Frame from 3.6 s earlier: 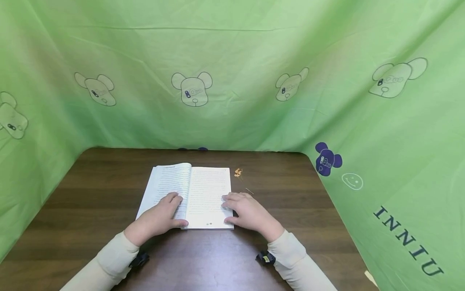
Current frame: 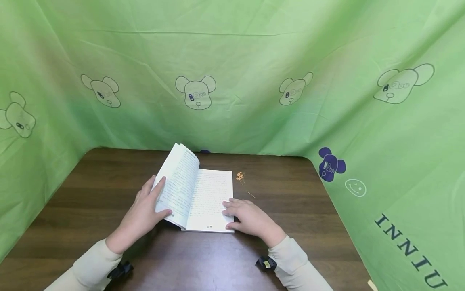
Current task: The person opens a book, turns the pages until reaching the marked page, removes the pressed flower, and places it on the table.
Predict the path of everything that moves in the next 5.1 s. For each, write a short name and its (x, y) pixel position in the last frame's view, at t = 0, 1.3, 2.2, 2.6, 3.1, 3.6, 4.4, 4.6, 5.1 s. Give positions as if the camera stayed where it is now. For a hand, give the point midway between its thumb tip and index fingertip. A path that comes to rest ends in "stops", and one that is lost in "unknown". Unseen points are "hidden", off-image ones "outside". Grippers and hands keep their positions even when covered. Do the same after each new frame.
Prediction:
yellow paperback book: (193, 195) (196, 195) (206, 196) (207, 197) stops
left hand: (180, 194) (181, 185) (206, 195) (209, 195) (217, 198) (222, 201) (230, 207) (232, 210) (232, 215)
right hand: (237, 221) (237, 220) (237, 220) (238, 219) (238, 210) (243, 188) (240, 176) stops

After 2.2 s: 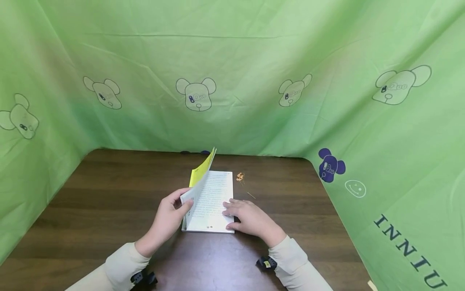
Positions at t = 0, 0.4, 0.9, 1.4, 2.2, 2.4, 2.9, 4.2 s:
left hand: (206, 196) (209, 196) (217, 199) (223, 202) (230, 208) (233, 211) (232, 216) (225, 227)
right hand: (238, 221) (238, 220) (238, 211) (243, 189) (241, 177) (240, 178) (240, 180) (243, 188)

